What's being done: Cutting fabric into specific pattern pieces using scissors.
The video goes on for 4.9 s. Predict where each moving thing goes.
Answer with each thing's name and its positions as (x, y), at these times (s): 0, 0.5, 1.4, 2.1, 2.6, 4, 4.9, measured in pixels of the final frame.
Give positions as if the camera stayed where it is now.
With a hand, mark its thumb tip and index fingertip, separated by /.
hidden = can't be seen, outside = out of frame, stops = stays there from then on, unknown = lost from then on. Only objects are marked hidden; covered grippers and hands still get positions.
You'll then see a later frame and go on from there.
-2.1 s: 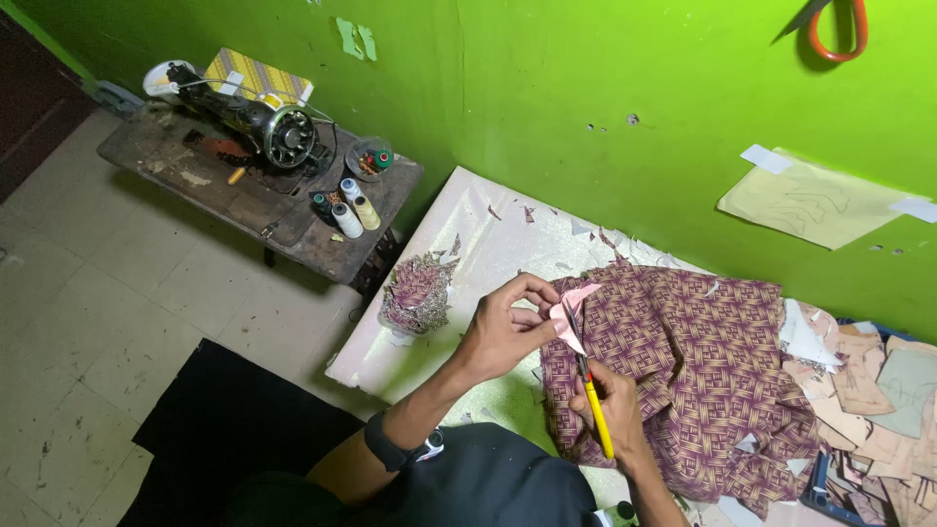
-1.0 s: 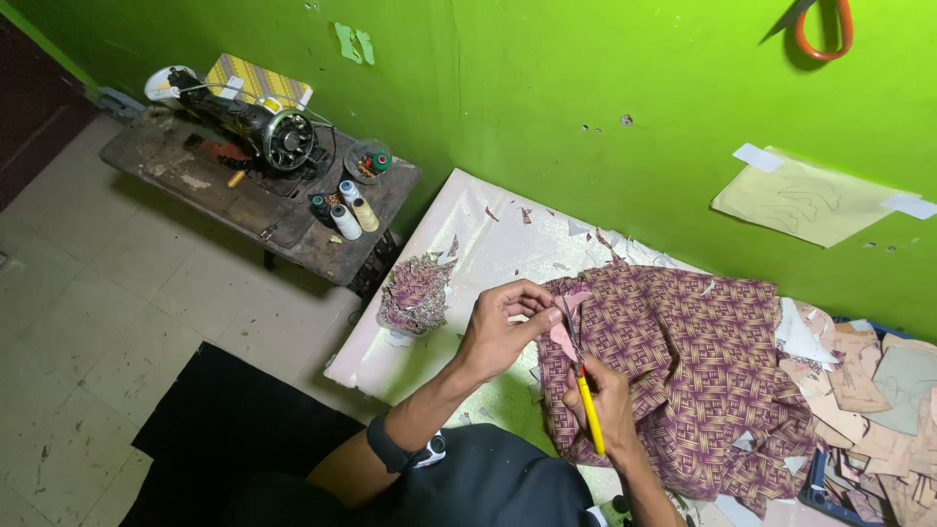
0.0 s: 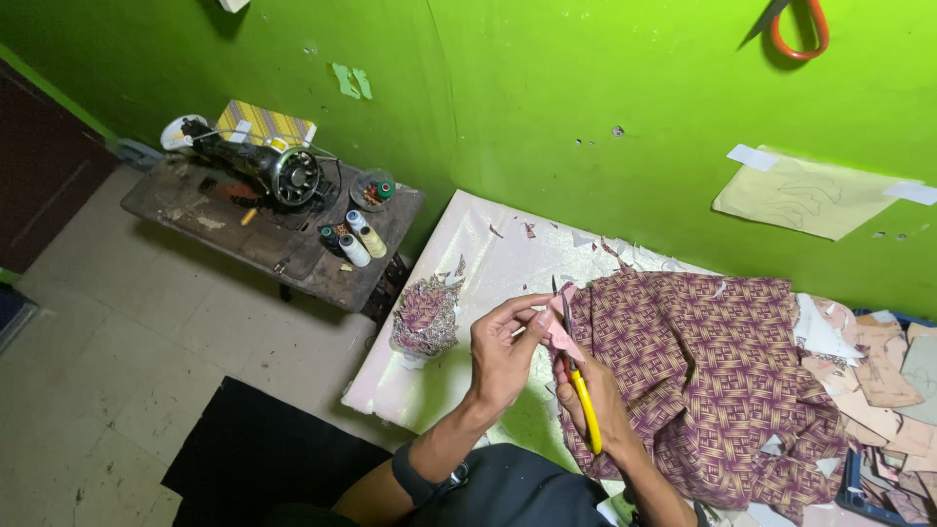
scissors with yellow and red handles: (571, 360) (564, 351) (559, 350) (575, 373) (544, 421) (555, 425) (555, 425)
small pink pattern template: (558, 328) (555, 318) (553, 312) (499, 319) (471, 377) (432, 381) (443, 319)
small patterned fabric cutout: hidden hidden hidden (512, 321) (479, 381) (426, 380) (428, 324)
left hand: (549, 319)/(551, 297) (546, 310)/(549, 287) (541, 308)/(541, 285) (491, 325)/(482, 293) (463, 382)/(465, 379) (426, 375)/(440, 358) (423, 321)/(427, 312)
right hand: (555, 383)/(558, 367) (560, 381)/(554, 374) (558, 381)/(545, 372) (556, 374)/(573, 375) (539, 440)/(562, 432) (432, 387)/(442, 384) (448, 333)/(449, 334)

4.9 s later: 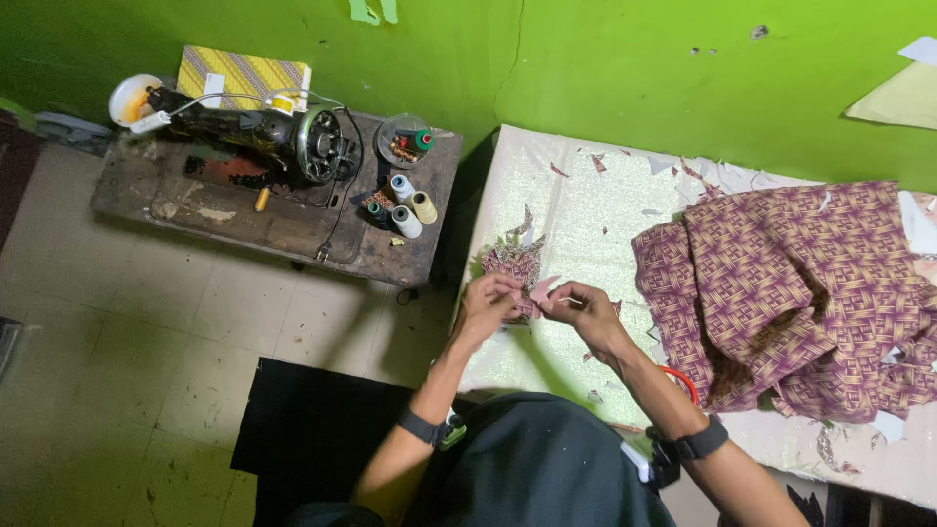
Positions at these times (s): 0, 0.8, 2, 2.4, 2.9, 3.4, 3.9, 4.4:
scissors with yellow and red handles: (671, 375) (671, 375) (671, 375) (637, 354) (641, 376) (793, 452) outside (897, 491)
small pink pattern template: (540, 291) (506, 251) (555, 294) (554, 318) (577, 347) (709, 434) (824, 516) (825, 485)
small patterned fabric cutout: (524, 300) (474, 258) hidden hidden hidden hidden hidden hidden
left hand: (517, 298)/(519, 286) (471, 248)/(467, 249) (549, 281)/(555, 286) (546, 307)/(550, 307) (572, 333)/(571, 335) (690, 416)/(688, 411) (793, 495)/(789, 488) (699, 385)/(683, 381)
right hand: (549, 306)/(550, 307) (511, 265)/(513, 265) (630, 322)/(624, 318) (637, 370)/(652, 358) (626, 383)/(646, 393) (743, 444)/(743, 454) outside/(865, 526) (847, 497)/(855, 486)

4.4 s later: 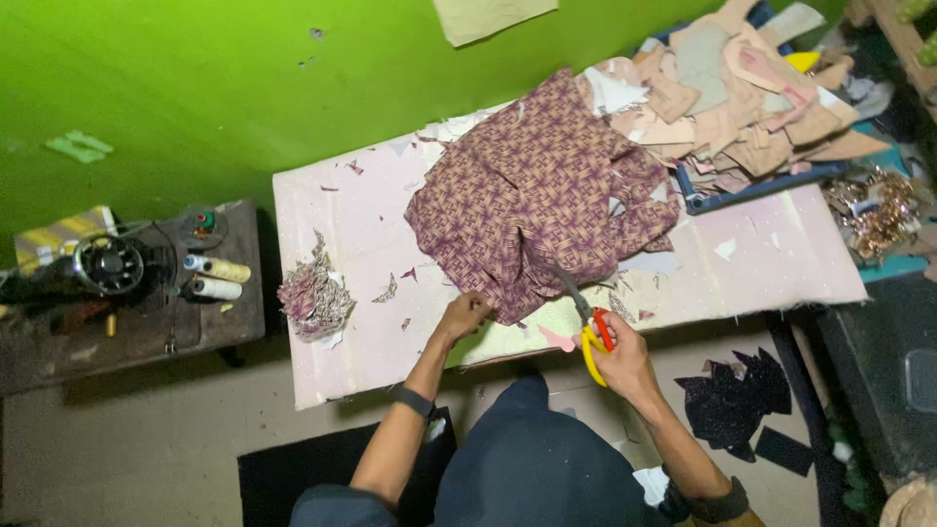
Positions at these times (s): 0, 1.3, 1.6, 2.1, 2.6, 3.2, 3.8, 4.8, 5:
scissors with yellow and red handles: (587, 318) (602, 212) (594, 224) (581, 238) (555, 234) (507, 239) (501, 247) (457, 237) (457, 245)
small pink pattern template: (559, 340) (579, 251) (575, 263) (564, 279) (540, 277) (497, 288) (492, 294) (444, 288) (444, 291)
left hand: (491, 305)/(489, 308) (484, 310)/(478, 311) (417, 278)/(419, 273) (379, 287)/(401, 270) (401, 281)/(419, 269) (413, 308)/(427, 295) (375, 291)/(415, 265) (407, 276)/(439, 262) (430, 285)/(443, 277)
right hand: (573, 342)/(586, 330) (601, 240)/(601, 234) (596, 251)/(592, 246) (581, 269)/(581, 258) (556, 266)/(556, 257) (518, 273)/(517, 258) (514, 283)/(511, 262) (469, 277)/(470, 264) (469, 282)/(471, 269)

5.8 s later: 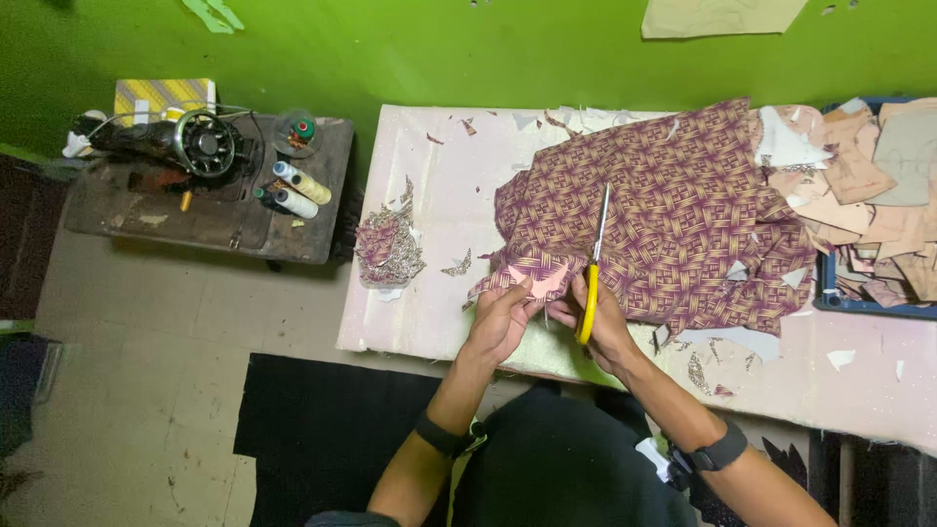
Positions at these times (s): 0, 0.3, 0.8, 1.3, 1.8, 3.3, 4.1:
scissors with yellow and red handles: (596, 262) (630, 254) (615, 254) (619, 251) (621, 247) (589, 326) (589, 318)
small pink pattern template: (539, 285) (554, 288) (551, 292) (555, 293) (557, 290) (544, 252) (545, 258)
large maroon patterned fabric: (653, 227) (652, 225) (650, 225) (650, 223) (645, 220) (658, 215) (668, 214)
left hand: (526, 281)/(534, 270) (536, 287)/(544, 276) (544, 291)/(553, 285) (548, 294)/(556, 290) (555, 294)/(562, 293) (538, 256)/(544, 244) (541, 262)/(549, 251)
right hand: (576, 277)/(564, 287) (582, 276)/(601, 276) (569, 282)/(593, 274) (571, 281)/(595, 273) (580, 277)/(602, 270) (599, 338)/(576, 363) (599, 326)/(568, 352)

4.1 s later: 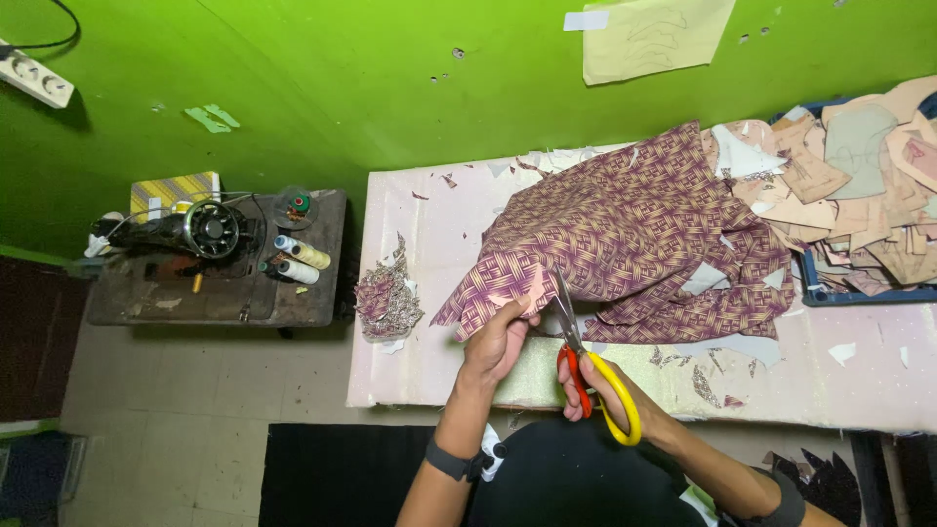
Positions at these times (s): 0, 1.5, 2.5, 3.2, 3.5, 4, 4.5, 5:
scissors with yellow and red handles: (577, 347) (584, 344) (604, 351) (613, 368) (616, 360) (612, 342) (626, 340) (615, 337)
small pink pattern template: (527, 296) (540, 307) (538, 324) (526, 342) (531, 342) (529, 334) (522, 329) (522, 326)
large maroon patterned fabric: (630, 242) (628, 242) (626, 247) (619, 257) (618, 254) (612, 246) (592, 239) (589, 239)
left hand: (524, 300)/(530, 289) (536, 310)/(543, 301) (532, 329)/(542, 328) (522, 342)/(521, 339) (525, 345)/(531, 334) (521, 333)/(528, 325) (514, 330)/(522, 324) (514, 327)/(518, 323)
right hand: (586, 353)/(562, 382) (590, 353)/(583, 386) (616, 360)/(606, 394) (641, 376)/(638, 403) (644, 370)/(642, 394) (631, 349)/(618, 363) (644, 355)/(662, 358) (654, 350)/(616, 334)

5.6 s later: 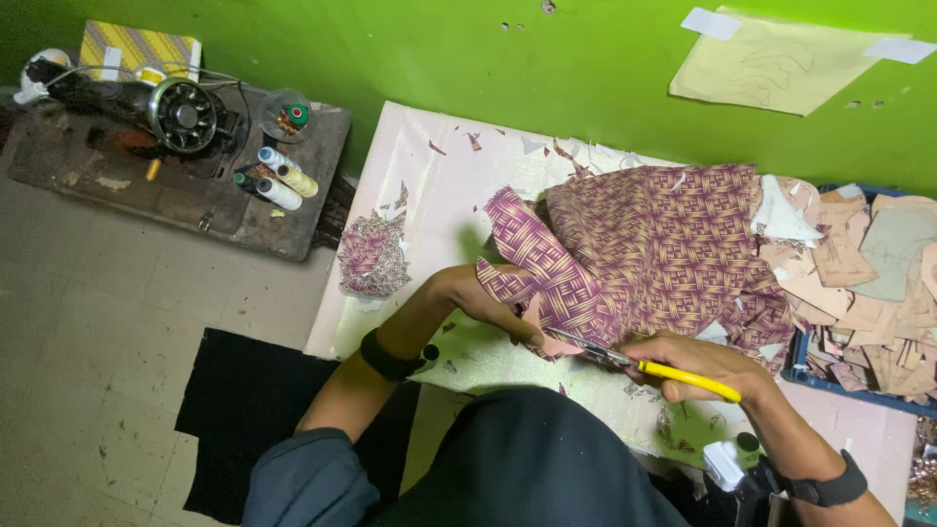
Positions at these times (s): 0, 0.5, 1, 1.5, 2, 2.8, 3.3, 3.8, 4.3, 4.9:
scissors with yellow and red handles: (627, 362) (632, 357) (627, 351) (624, 347) (621, 343) (621, 342) (634, 347) (635, 336) (637, 336) (622, 341)
small pink pattern template: (545, 337) (554, 336) (565, 332) (578, 332) (587, 321) (598, 329) (581, 352) (569, 356) (543, 356) (530, 356)
large maroon patterned fabric: (647, 263) (655, 265) (656, 266) (660, 268) (662, 268) (666, 270) (671, 273) stops
left hand: (539, 341)/(542, 331) (542, 337)/(553, 329) (553, 337)/(564, 324) (569, 337)/(581, 313) (581, 327)/(588, 321) (594, 334)/(600, 332) (575, 352)/(578, 347) (560, 361)/(567, 362) (533, 357)/(530, 349) (518, 361)/(515, 349)
right hand: (667, 396)/(648, 381) (669, 405)/(664, 371) (666, 398)/(653, 367) (665, 394)/(648, 368) (666, 389)/(634, 369) (652, 386)/(632, 371) (678, 389)/(657, 373) (660, 378)/(659, 360) (694, 384)/(659, 344) (676, 395)/(656, 348)

